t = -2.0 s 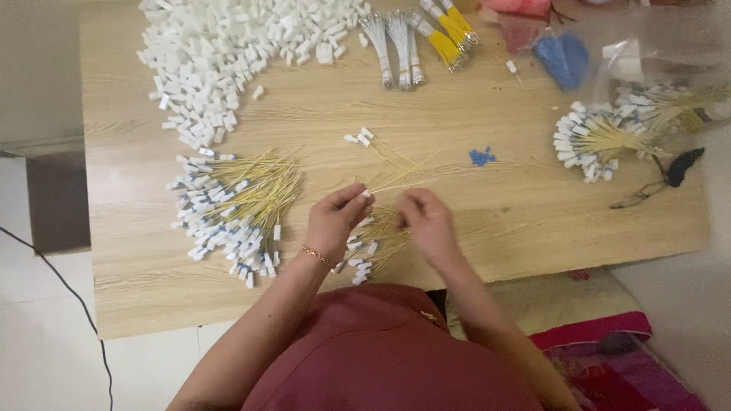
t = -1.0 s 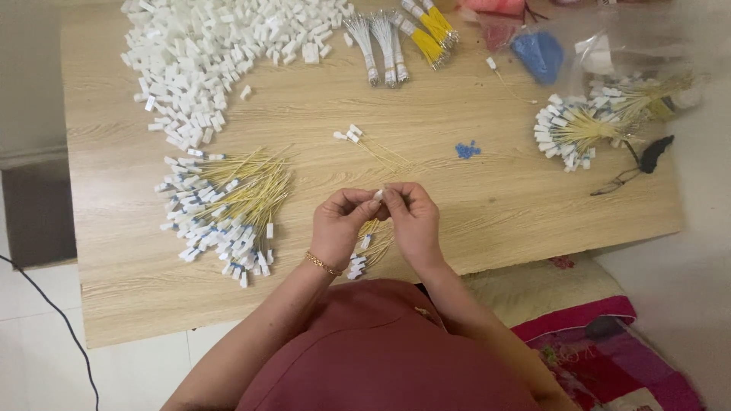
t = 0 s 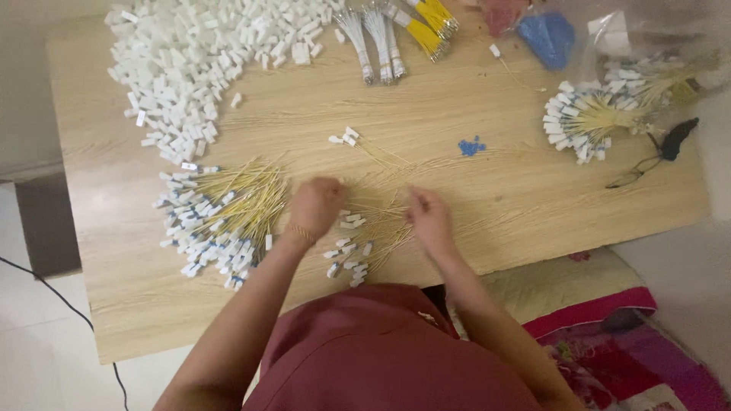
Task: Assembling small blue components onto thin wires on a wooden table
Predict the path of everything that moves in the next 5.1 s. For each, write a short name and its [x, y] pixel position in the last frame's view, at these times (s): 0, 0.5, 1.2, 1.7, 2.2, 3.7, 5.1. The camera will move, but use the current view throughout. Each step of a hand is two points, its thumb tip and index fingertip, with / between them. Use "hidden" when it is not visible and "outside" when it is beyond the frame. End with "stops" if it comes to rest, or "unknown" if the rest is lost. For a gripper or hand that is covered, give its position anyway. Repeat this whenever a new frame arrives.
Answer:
yellow wire with white connector: [336, 139] [338, 140] [335, 180] [342, 189] [361, 196] [345, 202] hidden
yellow wire with white connector: [348, 139] [348, 139] [348, 139] [348, 139] [348, 139] [348, 139] [350, 176]
left hand: [345, 192]/[345, 192] [339, 150]/[333, 141] [328, 185]/[329, 175] [342, 195]/[336, 185] [359, 201]/[355, 193] [364, 202]/[359, 198] [354, 182]/[351, 169]
right hand: [411, 193]/[406, 189] [480, 170]/[477, 158] [464, 165]/[468, 167] [439, 168]/[440, 165] [382, 198]/[382, 187] [413, 196]/[415, 184] [400, 191]/[401, 185]

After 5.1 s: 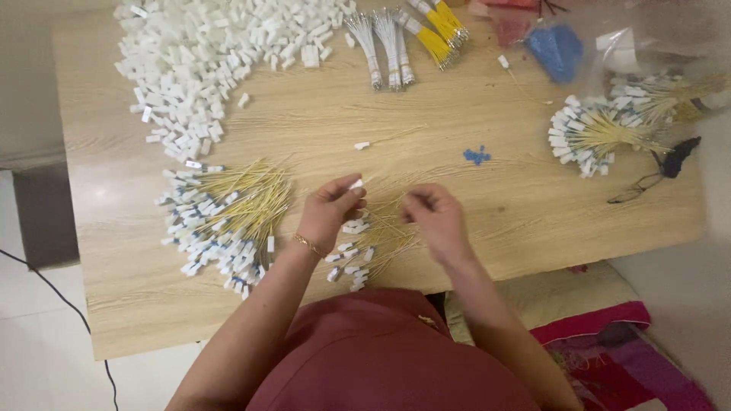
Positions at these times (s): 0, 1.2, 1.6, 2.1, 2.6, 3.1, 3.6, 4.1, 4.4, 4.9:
yellow wire with white connector: [356, 185] [382, 215] [373, 218] hidden hidden hidden hidden hidden hidden hidden
yellow wire with white connector: [362, 145] [362, 145] [362, 145] [362, 145] [364, 150] [341, 190] [355, 208] [368, 224] stops
small blue component: hidden hidden hidden hidden [463, 166] [431, 186] [382, 216] [373, 217] [375, 219] [371, 223]
left hand: [360, 191]/[358, 178] [377, 220]/[375, 207] [372, 218]/[368, 208] [357, 162]/[353, 143] [364, 154]/[364, 147] [339, 186]/[338, 180] [354, 210]/[353, 200] [375, 233]/[370, 214] [376, 233]/[373, 212] [369, 232]/[369, 217]
right hand: [407, 203]/[408, 196] [391, 220]/[388, 207] [380, 224]/[376, 210] [475, 174]/[474, 164] [466, 177]/[470, 171] [424, 178]/[425, 177] [388, 218]/[386, 211] [377, 219]/[376, 210] [382, 223]/[378, 214] [379, 233]/[367, 220]

